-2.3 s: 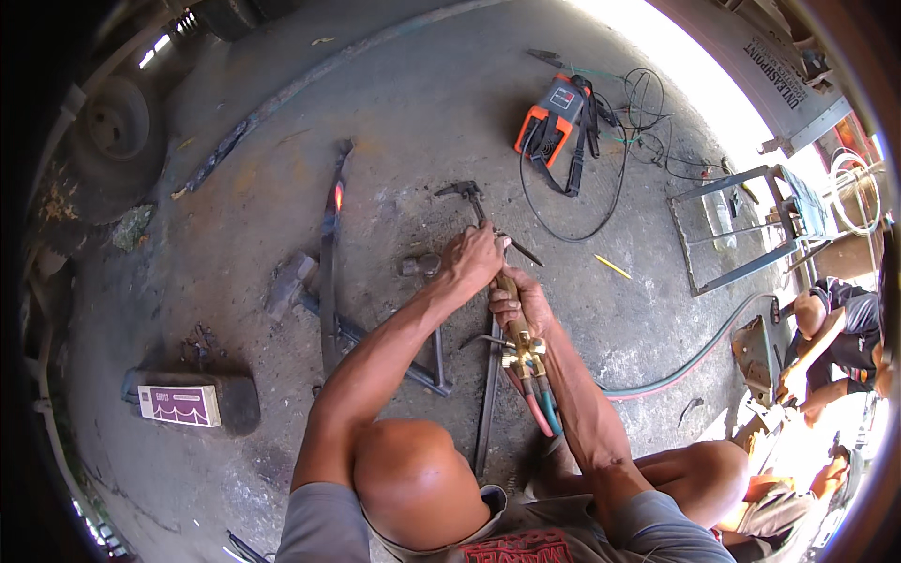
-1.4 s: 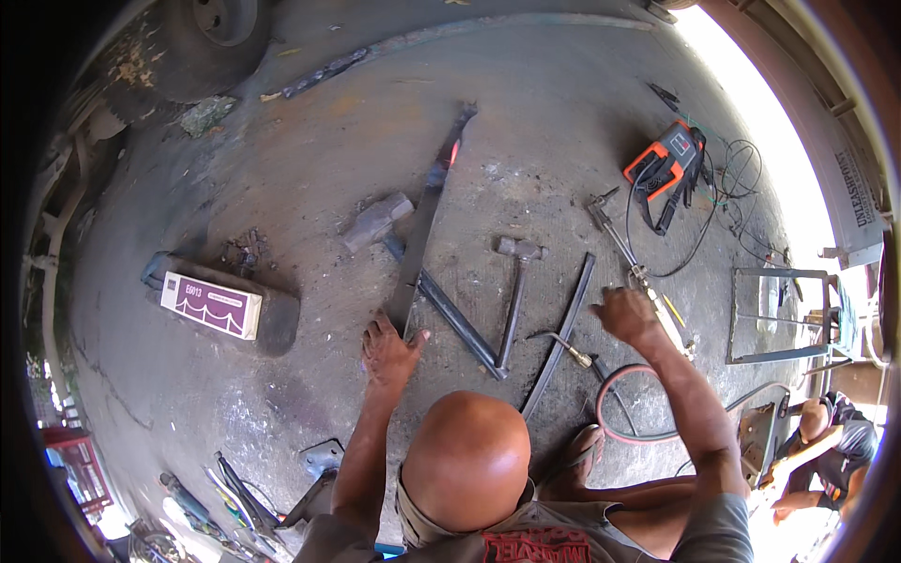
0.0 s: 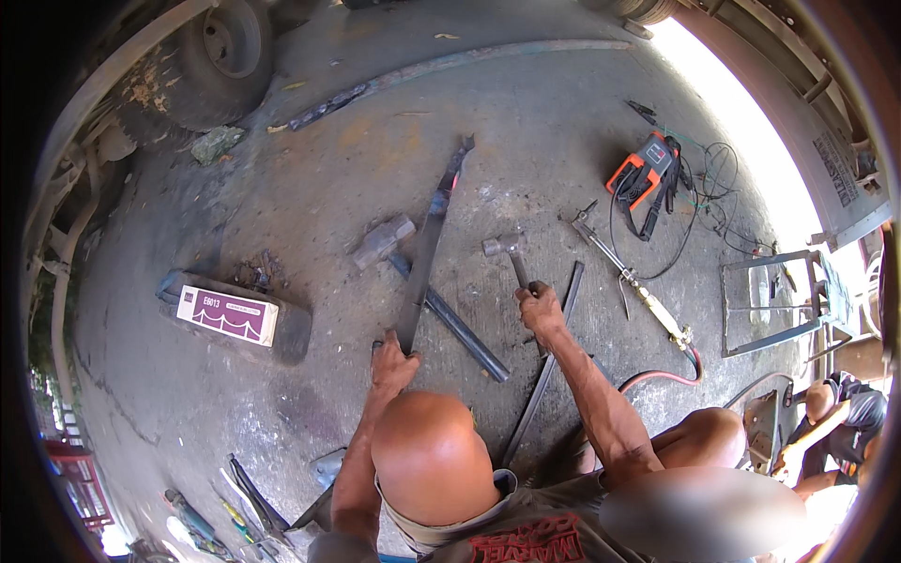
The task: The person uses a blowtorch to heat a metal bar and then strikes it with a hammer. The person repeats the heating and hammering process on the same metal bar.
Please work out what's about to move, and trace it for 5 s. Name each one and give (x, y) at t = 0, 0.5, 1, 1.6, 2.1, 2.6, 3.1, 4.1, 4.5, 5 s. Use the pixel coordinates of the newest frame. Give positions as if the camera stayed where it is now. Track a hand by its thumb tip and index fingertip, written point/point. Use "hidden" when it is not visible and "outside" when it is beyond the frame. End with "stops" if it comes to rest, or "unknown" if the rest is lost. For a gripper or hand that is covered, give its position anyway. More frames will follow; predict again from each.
long flat metal bar: (427, 253) (432, 250) (426, 256) (428, 253) (427, 241) (418, 254) (415, 251) (424, 251) (420, 221) (439, 223)
small metal-handled hammer: (517, 267) (485, 141) (538, 73) (612, 52) (517, 181) (684, 30) (508, 193) (525, 200) (539, 211) (541, 214)
left hand: (414, 356)/(388, 334) (423, 366)/(395, 350) (421, 382)/(388, 357) (413, 383)/(377, 353) (413, 372)/(374, 339) (408, 380)/(369, 346) (412, 364)/(371, 332) (420, 345)/(400, 331) (410, 213)/(437, 253) (435, 204)/(466, 248)
right hand: (519, 290)/(523, 291) (507, 179)/(517, 201) (520, 129)/(515, 149) (615, 85)/(588, 118) (513, 206)/(509, 241) (673, 44)/(616, 51) (510, 222)/(512, 253) (532, 225)/(541, 237) (550, 234)/(546, 238) (551, 238)/(547, 235)

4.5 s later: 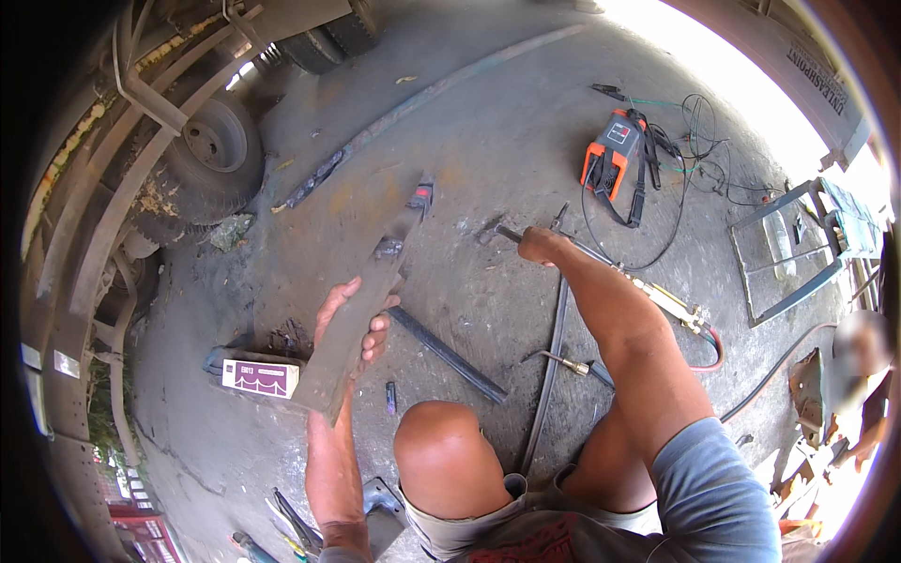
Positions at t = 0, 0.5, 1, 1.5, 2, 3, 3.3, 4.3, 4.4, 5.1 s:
long flat metal bar: (374, 281) (393, 279) (364, 295) (410, 307) (403, 338) (390, 348) (394, 352) stops
small metal-handled hammer: (508, 234) (510, 236) (508, 235) (511, 235) (516, 237) (398, 218) (296, 153) (326, 151) (369, 276) (354, 254)
left hand: (353, 282)/(393, 306) (370, 269)/(415, 296) (341, 286)/(382, 297) (414, 363)/(417, 376) (400, 424)/(399, 442) (408, 440)/(400, 460) (411, 444)/(396, 458) (413, 446)/(407, 463) stops
right hand: (530, 250)/(530, 255) (532, 254)/(532, 251) (534, 253)/(534, 254) (535, 249)/(543, 255) (538, 255)/(543, 258) (400, 254)/(419, 260) (298, 199)/(322, 197) (314, 240)/(339, 227) (374, 287)/(395, 274) (358, 284)/(373, 270)

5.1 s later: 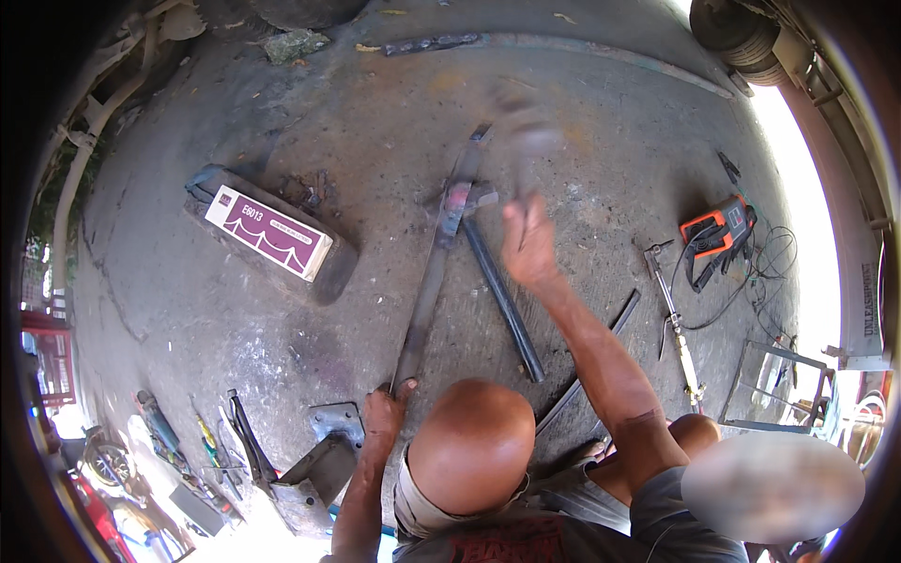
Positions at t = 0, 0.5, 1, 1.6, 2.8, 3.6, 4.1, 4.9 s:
long flat metal bar: (432, 274) (421, 276) (426, 279) (429, 273) (419, 245) (419, 264) (413, 268) (477, 218)
small metal-handled hammer: (524, 162) (541, 88) (500, 177) (490, 195) (477, 207) (487, 206) (511, 194) (567, 263)
left hand: (413, 385)/(391, 394) (406, 386)/(382, 396) (406, 385)/(380, 389) (407, 383)/(381, 387) (401, 351)/(376, 371) (399, 395)/(376, 405) (395, 378)/(390, 382) (451, 227)/(483, 245)
right hand: (518, 201)/(523, 191) (523, 152)/(528, 175) (506, 217)/(516, 233) (502, 227)/(516, 236) (487, 231)/(498, 236) (498, 228)/(511, 237) (540, 213)/(556, 223) (584, 284)/(591, 271)

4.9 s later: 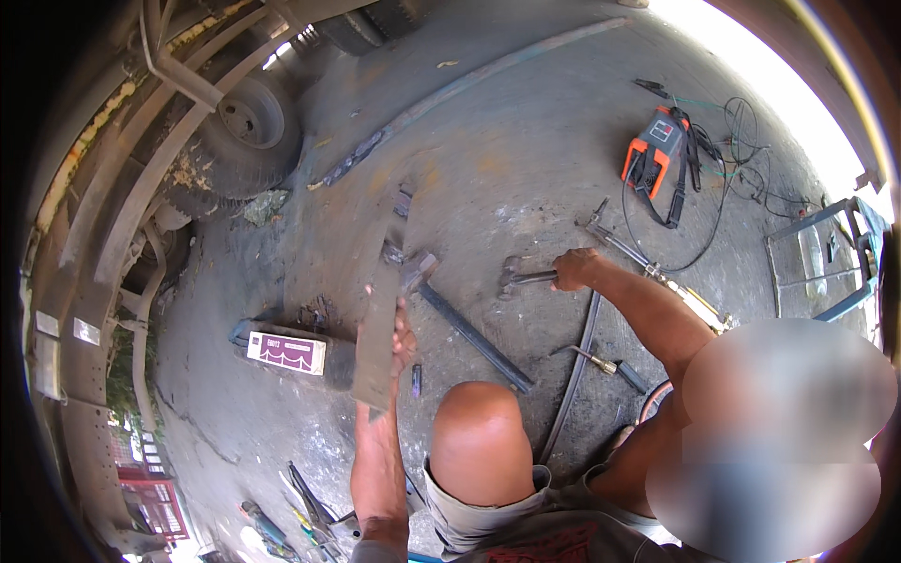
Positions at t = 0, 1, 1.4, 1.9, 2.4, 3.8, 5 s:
long flat metal bar: (384, 289) (309, 196) (327, 122) (425, 67) (448, 77) (420, 303) (478, 289)
small metal-handled hammer: (531, 277) (532, 275) (534, 276) (538, 275) (537, 275) (540, 277) (478, 211)
left hand: (369, 302)/(398, 304) (289, 188)/(314, 190) (305, 117)/(335, 120) (399, 78)/(423, 83) (427, 80)/(442, 93) (440, 381)/(429, 388) (460, 364)/(455, 382)
right hand: (552, 288)/(560, 272) (550, 288)/(562, 273) (556, 286)/(560, 269) (563, 285)/(567, 269) (563, 285)/(569, 270) (567, 290)/(577, 276) (479, 219)/(505, 232)

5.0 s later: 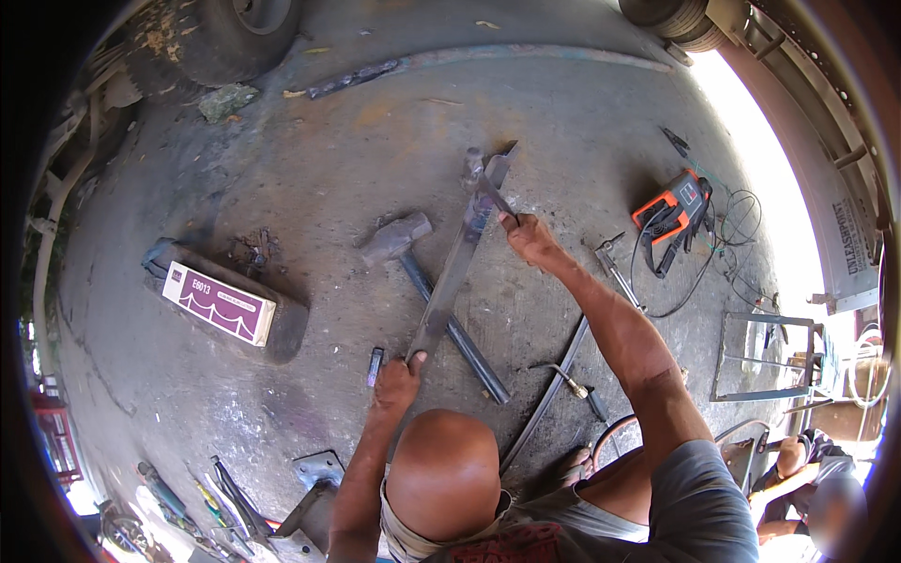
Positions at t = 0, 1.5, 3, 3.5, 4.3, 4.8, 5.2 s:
long flat metal bar: (453, 274) (462, 261) (455, 261) (445, 266) (422, 229) (452, 76) (457, 72)
small metal-handled hammer: (493, 193) (750, 105) (555, 179) (543, 319) (536, 340) stops
brass cutting torch with hoses: (622, 284) (622, 284) (622, 284) (622, 284) (622, 284) (635, 317) (628, 314)
left hand: (418, 356)/(404, 373) (416, 337)/(395, 348) (419, 348)/(389, 357) (404, 392)/(383, 402) (284, 306)/(417, 220) (683, 141)/(531, 40) (644, 67)/(529, 49)
right hand: (495, 204)/(510, 225) (713, 121)/(683, 136) (564, 209)/(568, 243) (571, 356)/(585, 347) (602, 385)/(605, 373) (661, 377)/(675, 360) (655, 373)/(663, 362)

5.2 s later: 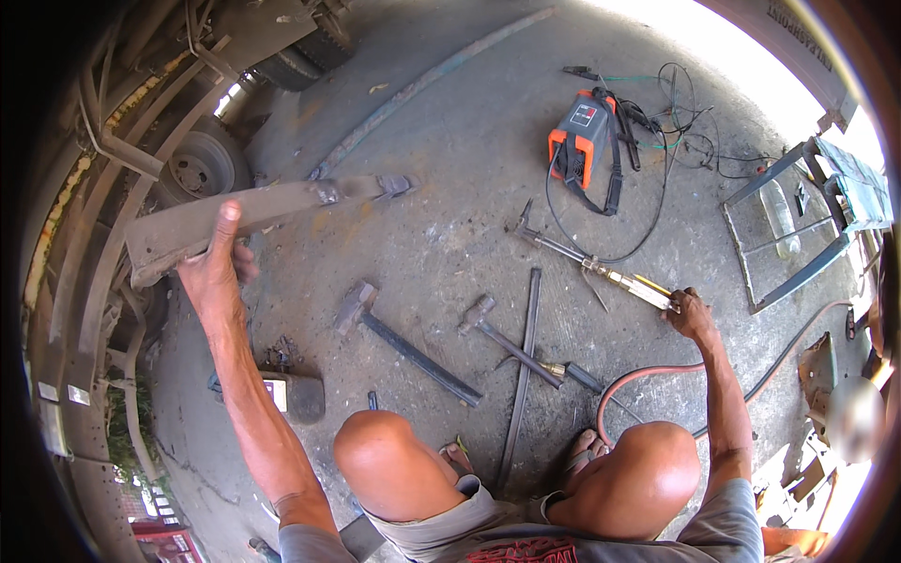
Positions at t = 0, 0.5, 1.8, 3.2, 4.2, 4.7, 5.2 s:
long flat metal bar: (275, 201) (325, 293) (374, 325) (377, 317) stops
brass cutting torch with hoses: (602, 270) (603, 274) (603, 265) (477, 262) (477, 262) (477, 262) (585, 268)
left hand: (222, 200)/(224, 216) (252, 377)/(270, 380) (389, 418)/(400, 421) (462, 390)/(456, 383) (413, 468)/(400, 468) (417, 507)/(408, 503) (444, 470)/(432, 466)
right hand: (665, 317)/(671, 300) (667, 317)/(670, 303) (676, 305)/(681, 289) (440, 309)/(445, 299) (423, 343)/(438, 323) (643, 317)/(660, 319) (650, 318)/(656, 288)

